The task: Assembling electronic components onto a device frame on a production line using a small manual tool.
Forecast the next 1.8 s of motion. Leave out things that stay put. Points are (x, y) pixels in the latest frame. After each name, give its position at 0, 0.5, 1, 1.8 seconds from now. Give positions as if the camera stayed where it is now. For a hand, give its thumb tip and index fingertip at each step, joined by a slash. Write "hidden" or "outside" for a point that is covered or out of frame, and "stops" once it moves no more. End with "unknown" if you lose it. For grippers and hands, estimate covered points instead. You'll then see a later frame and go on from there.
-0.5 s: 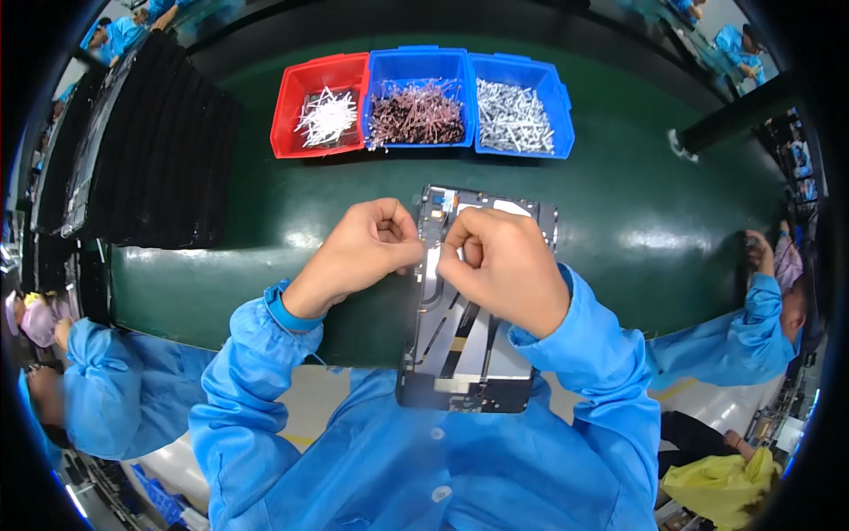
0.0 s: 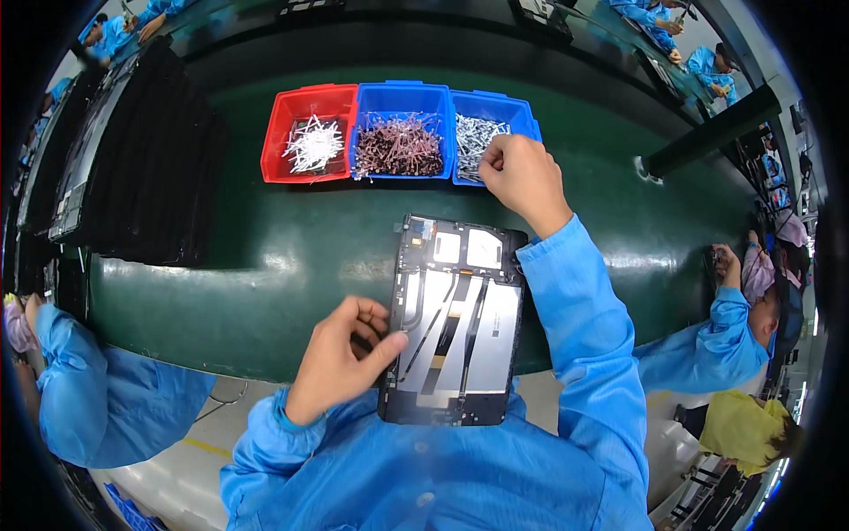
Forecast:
small silver strip component: hidden hidden (464, 236) (444, 277)
left hand: (400, 333)/(383, 318) (406, 345)/(384, 315) (450, 256)/(451, 250) (430, 268)/(431, 269)
right hand: (494, 165)/(495, 165) (505, 149)/(506, 142) (487, 218)/(477, 217) (470, 273)/(471, 265)

